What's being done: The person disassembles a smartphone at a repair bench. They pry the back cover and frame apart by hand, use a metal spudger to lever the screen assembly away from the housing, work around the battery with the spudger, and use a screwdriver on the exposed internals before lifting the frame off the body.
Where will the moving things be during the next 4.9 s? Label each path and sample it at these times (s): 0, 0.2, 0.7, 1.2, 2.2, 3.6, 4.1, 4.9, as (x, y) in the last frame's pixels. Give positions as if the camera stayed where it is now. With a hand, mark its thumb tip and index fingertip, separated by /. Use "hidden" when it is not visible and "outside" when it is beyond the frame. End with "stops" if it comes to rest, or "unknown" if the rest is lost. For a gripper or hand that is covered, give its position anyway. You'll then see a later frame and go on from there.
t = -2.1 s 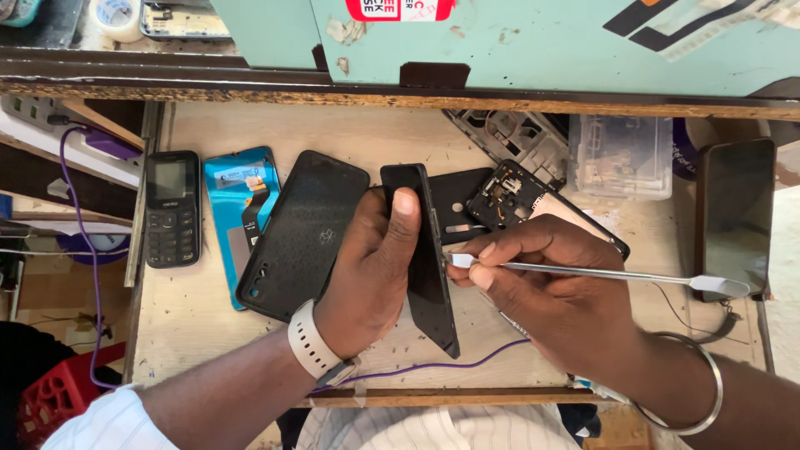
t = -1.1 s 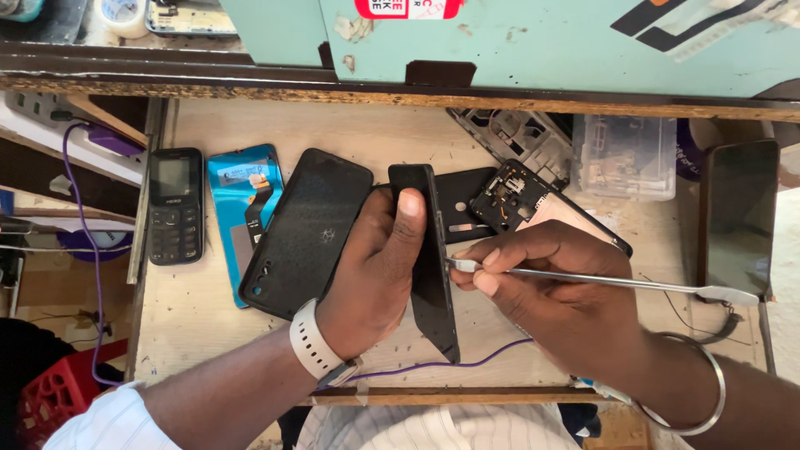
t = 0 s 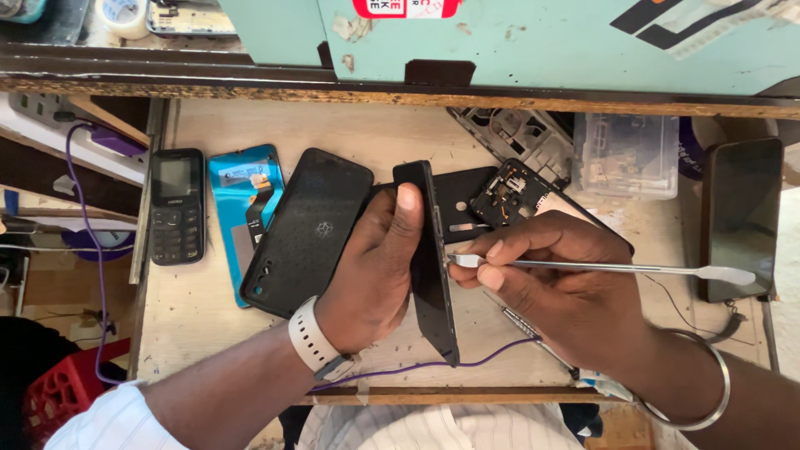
opened black Oppo smartphone: (429, 261) (429, 261) (429, 261) (424, 260) (430, 257) (303, 205) (333, 196) (301, 225)
double-ended metal spudger: (602, 267) (603, 267) (607, 277) (580, 258) (597, 260) (697, 245) (692, 273) (671, 267)
left hand: (402, 191)/(444, 204) (402, 194)/(442, 208) (407, 199)/(437, 215) (395, 196)/(435, 207) (403, 192)/(438, 209) (257, 172)/(315, 179) (318, 135)/(380, 118) (245, 179)/(319, 188)
right hand: (496, 275)/(497, 260) (496, 276)/(494, 259) (492, 279)/(494, 261) (492, 272)/(493, 256) (497, 274)/(495, 259) (628, 257)/(629, 243) (614, 293)/(606, 276) (584, 304)/(590, 289)

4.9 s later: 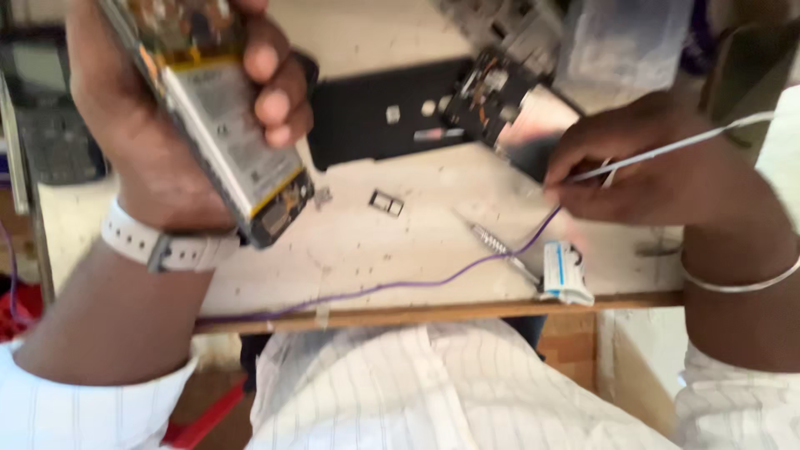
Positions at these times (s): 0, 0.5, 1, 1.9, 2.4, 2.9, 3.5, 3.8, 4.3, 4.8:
opened black Oppo smartphone: (210, 106) (221, 103) (243, 115) (250, 128) (252, 126) (255, 129) (260, 130) (265, 130) (268, 133) (291, 132)
double-ended metal spudger: (656, 153) (642, 159) (618, 179) (604, 169) (572, 183) (504, 210) (522, 175) (501, 209) (505, 194) (541, 172)
left hand: (107, 32)/(227, 52) outside/(247, 56) (134, 23)/(235, 80) (154, 43)/(237, 103) (155, 49)/(241, 103) (147, 48)/(238, 97) (160, 51)/(254, 88) (173, 52)/(259, 89) (179, 56)/(264, 87) (236, 12)/(312, 59)
right hand: (556, 199)/(564, 182) (548, 193)/(544, 183) (540, 193)/(537, 181) (559, 159)/(558, 133) (530, 185)/(510, 175) (490, 216)/(482, 206) (504, 192)/(502, 191) (506, 210)/(485, 207) (488, 211)/(488, 201) (500, 201)/(514, 181)

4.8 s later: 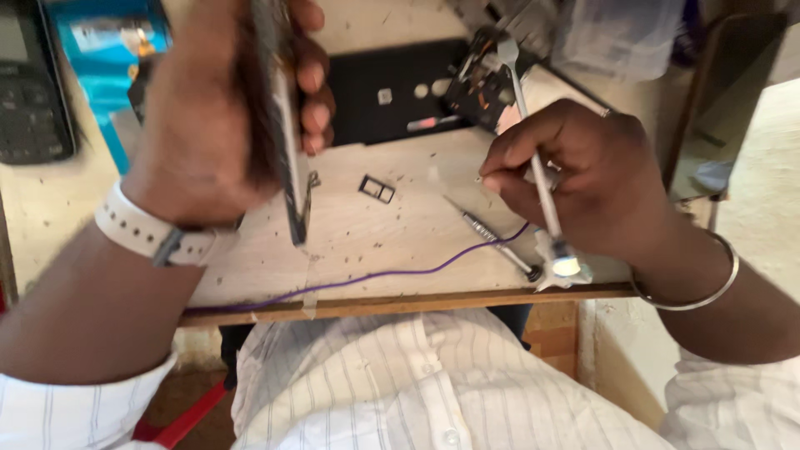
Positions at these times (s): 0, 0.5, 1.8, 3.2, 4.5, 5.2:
opened black Oppo smartphone: (282, 112) (399, 170) (407, 165) (409, 167) (405, 166) (395, 152)
double-ended metal spudger: (535, 157) (598, 108) (549, 143) (504, 165) (530, 156) (592, 175)
tiny metal phone part: (479, 179) (503, 130) (457, 164) (452, 184) hidden (430, 134)
left hand: outside/(304, 36) (414, 130)/(414, 63) (439, 179)/(430, 163) (439, 189)/(426, 193) (427, 152)/(425, 157) (415, 139)/(417, 146)
right hand: (494, 187)/(508, 166) (531, 135)/(562, 97) (484, 173)/(516, 131) (463, 200)/(478, 155) (487, 169)/(491, 139) (515, 150)/(508, 110)

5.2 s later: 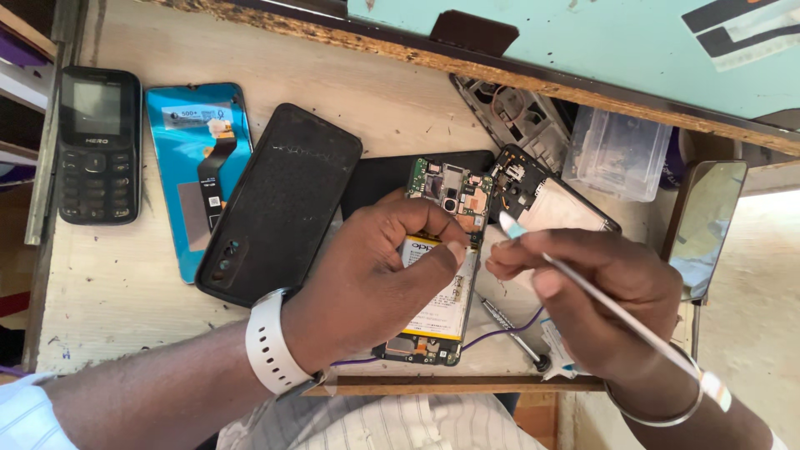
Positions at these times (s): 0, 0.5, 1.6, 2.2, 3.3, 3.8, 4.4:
double-ended metal spudger: (610, 306) (602, 331) (585, 258) (609, 248) (602, 252) stops
right hand: (543, 274)/(536, 238) (503, 279)/(506, 258) (489, 264)/(489, 247) (515, 255)/(514, 241) (508, 261)/(501, 245) stops

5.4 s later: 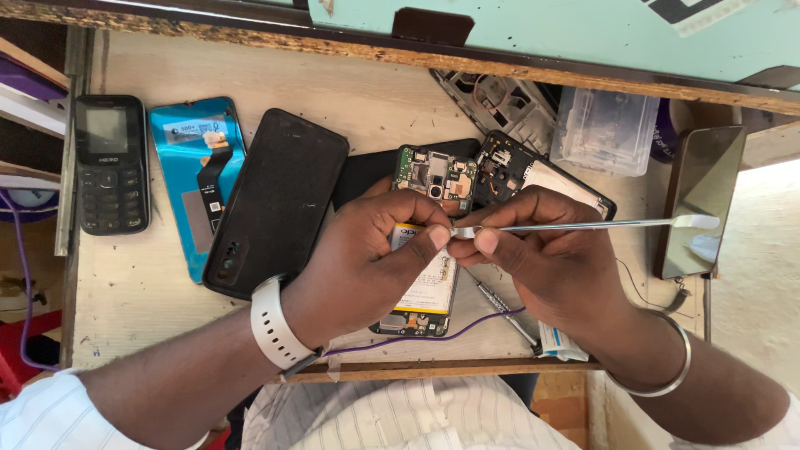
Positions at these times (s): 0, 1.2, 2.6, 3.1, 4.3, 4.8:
opened black Oppo smartphone: (424, 241) (425, 242) (423, 242) (423, 239) (416, 227) (420, 238)
double-ended metal spudger: (582, 226) (582, 227) (581, 227) (582, 226) (479, 206) (469, 209)
tiny metal phone part: (451, 231) (452, 232) (453, 232) (453, 231) (450, 214) (460, 236)
left hand: (444, 236)/(443, 236) (445, 237)/(445, 237) (445, 237)/(444, 236) (445, 239)/(446, 236) (440, 221)/(437, 220) (447, 243)/(444, 239)
right hand: (492, 236)/(488, 230) (492, 239)/(488, 231) (490, 237)/(486, 229) (489, 238)/(485, 230) (495, 253)/(502, 244) (471, 249)/(485, 240)

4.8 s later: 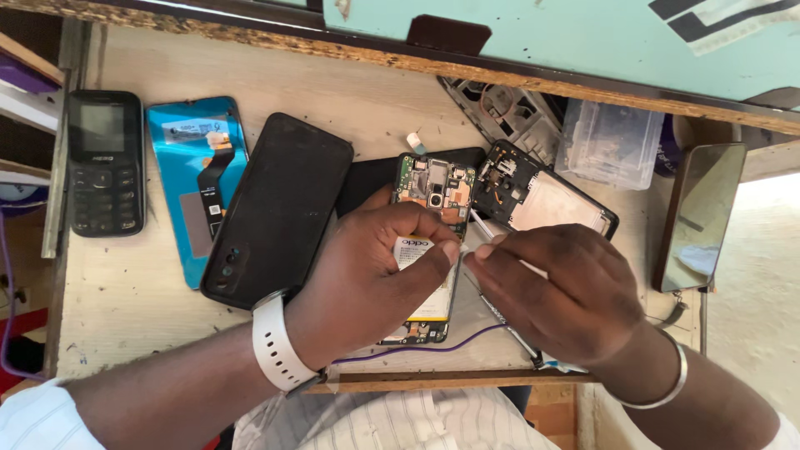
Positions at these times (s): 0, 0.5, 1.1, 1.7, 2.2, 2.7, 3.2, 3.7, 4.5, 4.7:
opened black Oppo smartphone: (422, 249) (424, 256) (425, 256) (425, 258) (423, 241) (424, 225) (460, 250) (462, 254) stops
tiny metal phone part: (464, 249) (467, 253) (468, 254) (470, 253) (508, 218) (483, 244) (491, 272) stops
left hand: (450, 254)/(446, 251) (455, 258)/(453, 256) (458, 258)/(453, 255) (462, 263)/(457, 245) (417, 231)/(439, 176) (382, 160)/(455, 180) (449, 233)/(458, 181) (457, 240)/(452, 189) (462, 243)/(446, 196) (465, 242)/(441, 200)
right hand: (474, 262)/(490, 254) (478, 258)/(487, 253) (474, 256)/(482, 249) (479, 257)/(488, 249) (531, 223)/(516, 217) (502, 247)/(487, 239) (507, 278)/(492, 269) (503, 278)/(491, 270) (507, 283)/(496, 268) (506, 283)/(499, 267)

